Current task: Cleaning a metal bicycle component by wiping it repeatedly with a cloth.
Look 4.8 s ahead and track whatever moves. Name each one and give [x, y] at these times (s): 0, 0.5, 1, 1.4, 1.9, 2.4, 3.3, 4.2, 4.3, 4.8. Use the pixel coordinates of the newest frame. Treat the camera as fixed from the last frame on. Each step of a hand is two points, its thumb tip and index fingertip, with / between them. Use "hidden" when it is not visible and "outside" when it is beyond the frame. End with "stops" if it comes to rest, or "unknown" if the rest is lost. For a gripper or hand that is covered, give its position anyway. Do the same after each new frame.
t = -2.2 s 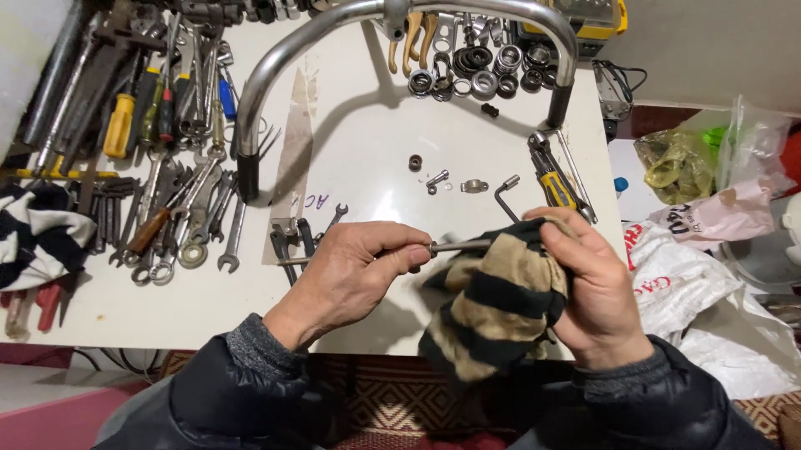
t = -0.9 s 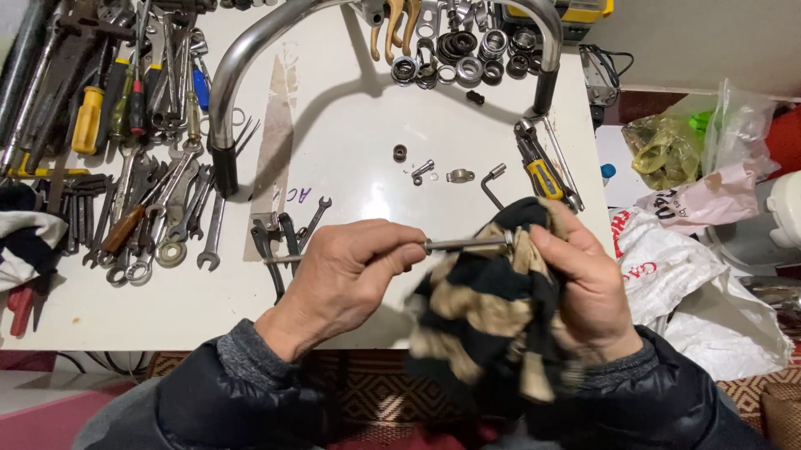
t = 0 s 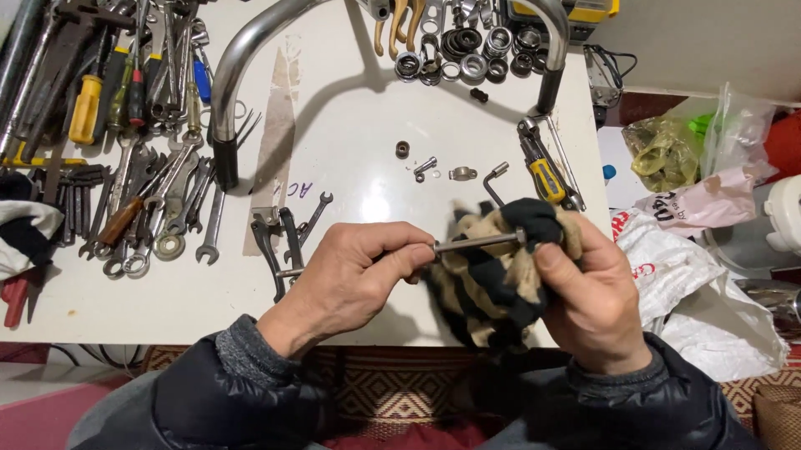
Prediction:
long metal stem bolt: [441, 247] [447, 263] [446, 253] [440, 247] [440, 250] [443, 250] [440, 256] [442, 245] stops
black and tan striped cloth: [498, 270] [513, 315] [514, 305] [497, 246] [484, 265] [483, 287] [490, 251] [483, 260] [483, 276] [488, 250]
left hand: [427, 245]/[444, 255] [435, 264]/[439, 278] [434, 255]/[437, 263] [433, 250]/[429, 265] [435, 252]/[422, 273] [454, 265]/[413, 261] [432, 258]/[433, 282] [434, 249]/[440, 270] [432, 255]/[446, 260] [430, 247]/[441, 265]
right hand: [547, 235]/[528, 209] [543, 235]/[517, 209] [541, 228]/[519, 208] [511, 243]/[513, 225] [510, 242]/[509, 238] [507, 236]/[503, 228] [515, 251]/[513, 252] [521, 229]/[504, 209] [527, 228]/[511, 212] [515, 226]/[512, 213]

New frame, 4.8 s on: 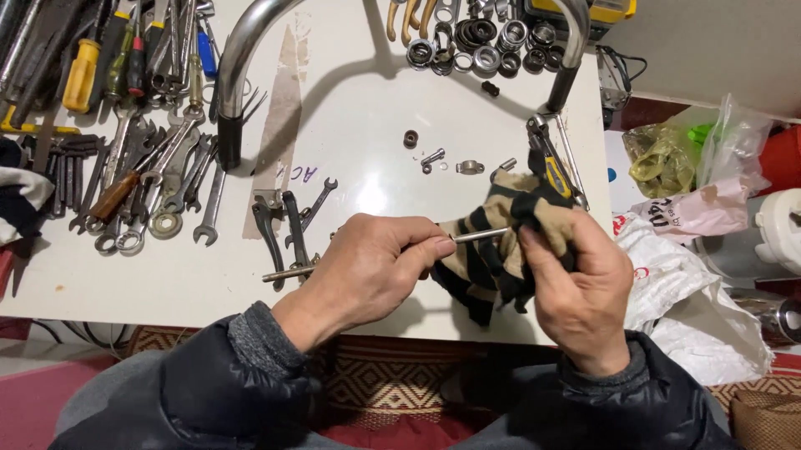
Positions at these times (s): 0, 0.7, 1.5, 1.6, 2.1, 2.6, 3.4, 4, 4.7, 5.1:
long metal stem bolt: [458, 239] [459, 237] [460, 238] [458, 232] [461, 219] [478, 233] [484, 238] [479, 243] [497, 228] [486, 241]
black and tan striped cloth: [501, 247] [494, 253] [495, 270] [495, 257] [484, 267] [498, 271] [510, 265] [514, 257] [489, 276] [518, 255]
left hand: [445, 240]/[454, 260] [448, 242]/[448, 260] [448, 249]/[453, 253] [446, 244]/[454, 250] [444, 226]/[464, 224] [455, 240]/[468, 255] [466, 249]/[469, 248] [463, 255]/[472, 269] [469, 245]/[478, 261] [466, 258]/[471, 267]
right hand: [530, 225]/[528, 211] [530, 226]/[527, 203] [550, 212]/[530, 199] [545, 220]/[534, 198] [542, 214]/[516, 199] [548, 208]/[539, 210] [555, 190]/[535, 199] [549, 186]/[532, 197] [484, 226]/[496, 240] [560, 181]/[547, 184]

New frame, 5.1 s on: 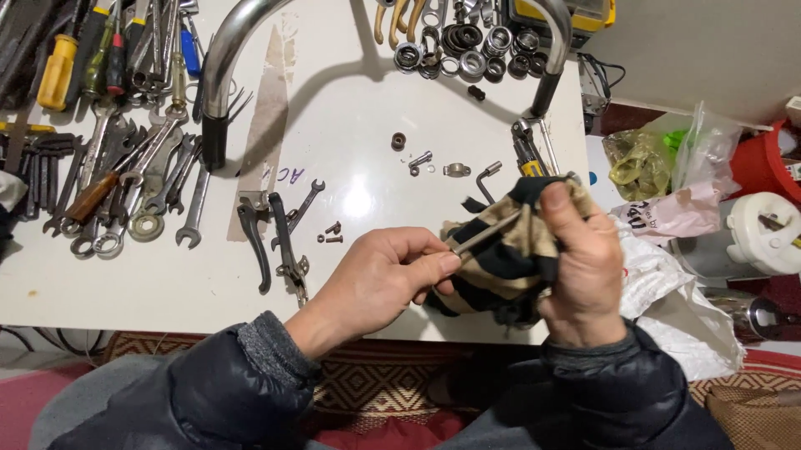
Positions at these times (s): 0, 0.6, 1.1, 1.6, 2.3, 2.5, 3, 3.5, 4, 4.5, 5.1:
long metal stem bolt: [473, 241] [473, 244] [474, 235] [475, 231] [397, 192] [383, 204] [435, 208] [460, 227] [465, 173] [603, 163] [567, 174]
black and tan striped cloth: [504, 255] [511, 253] [481, 259] [471, 272] [433, 276] [431, 283] [484, 229] [524, 200] [607, 205] [503, 214] [489, 232]
left hand: [454, 258]/[458, 268] [454, 256]/[462, 270] [453, 252]/[453, 253] [453, 251]/[459, 249] [410, 205]/[409, 202] [383, 186]/[376, 169] [350, 171]/[351, 167] [367, 240]/[361, 267] [370, 225]/[382, 235] [471, 241]/[467, 267] [480, 249]/[474, 278]
right hand: [544, 182]/[532, 186] [556, 174]/[537, 189] [511, 193]/[506, 211] [469, 225]/[471, 241] [405, 281]/[408, 252] [432, 277]/[421, 264] [485, 222]/[486, 215] [559, 205]/[559, 187] [731, 167]/[695, 145] [524, 245]/[504, 194] [510, 232]/[506, 207]

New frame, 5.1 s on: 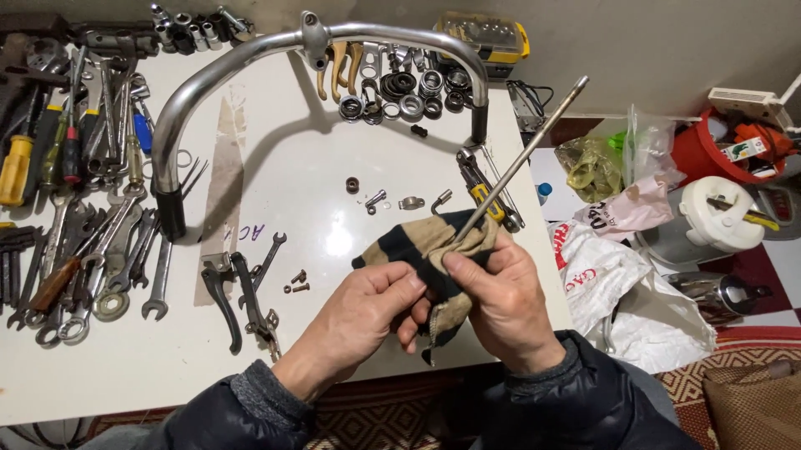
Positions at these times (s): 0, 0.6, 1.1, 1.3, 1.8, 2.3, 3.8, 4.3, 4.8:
long metal stem bolt: [491, 198] [489, 202] [478, 238] [470, 232] [478, 238] [483, 228] [482, 229] [475, 200] [481, 239]
black and tan striped cloth: [432, 260] [455, 243] [449, 235] [437, 242] [452, 232] [457, 216] [463, 217] [408, 248] [452, 233]
left hand: [427, 277]/[427, 306] [432, 291]/[439, 313] [439, 306]/[451, 326] [432, 291]/[444, 314] [438, 294]/[453, 316] [434, 288]/[446, 298] [431, 289]/[437, 300] [419, 272]/[421, 273] [437, 302]/[451, 313]
right hand: [449, 258]/[444, 235] [476, 223]/[467, 204] [503, 183]/[496, 186] [479, 199]/[468, 201] [511, 169]/[502, 179] [530, 163]/[510, 165] [533, 168]/[515, 164] [436, 224]/[423, 216] [513, 177]/[494, 181]

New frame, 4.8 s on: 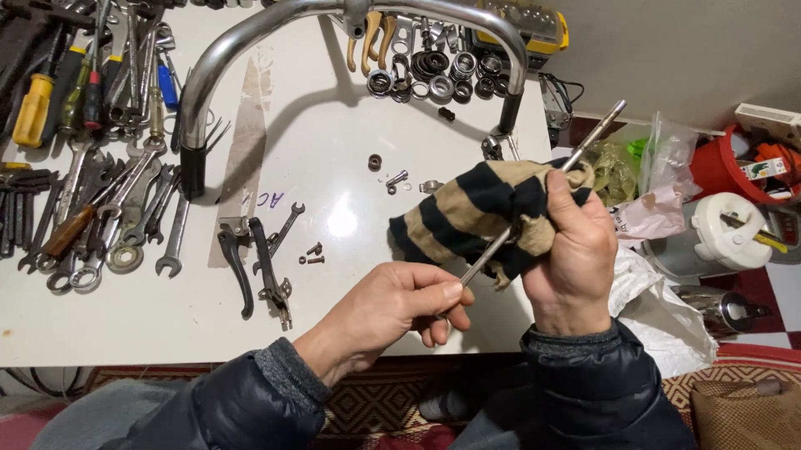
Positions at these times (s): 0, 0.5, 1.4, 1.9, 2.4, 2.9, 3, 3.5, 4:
long metal stem bolt: [513, 226] [516, 191] [480, 249] [472, 256] [461, 250] [468, 265] [466, 264] [462, 267] [460, 266]
black and tan striped cloth: [483, 217] [464, 229] [472, 225] [458, 232] [464, 229] [473, 224] stops
left hand: [461, 286]/[472, 298] [457, 281]/[448, 271] [472, 275]/[465, 277] [455, 272]/[467, 295] [452, 268]/[447, 269] [449, 278]/[459, 294] [450, 280]/[456, 293] [450, 285]/[450, 291] [453, 288]/[448, 291]
right hand: [554, 166]/[533, 168] [489, 192]/[487, 195] [524, 189]/[508, 189] [513, 193]/[493, 189] [507, 187]/[497, 195] [542, 173]/[525, 176] [540, 182]/[523, 173] [535, 184]/[524, 178] [532, 185]/[515, 179]

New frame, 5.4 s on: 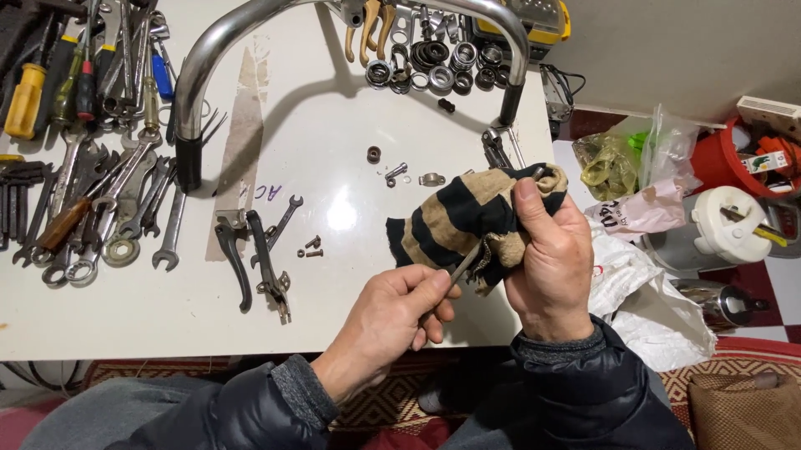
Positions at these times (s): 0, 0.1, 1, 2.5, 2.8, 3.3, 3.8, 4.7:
black and tan striped cloth: [471, 221] [470, 221] [467, 222] [466, 222] [467, 223] [470, 223] [475, 221] [455, 231]
right hand: [525, 182]/[508, 176] [525, 182]/[508, 175] [520, 183]/[504, 175] [522, 183]/[508, 175] [523, 183]/[508, 174] [528, 179]/[514, 172] [544, 174]/[524, 172] [502, 202]/[479, 200]

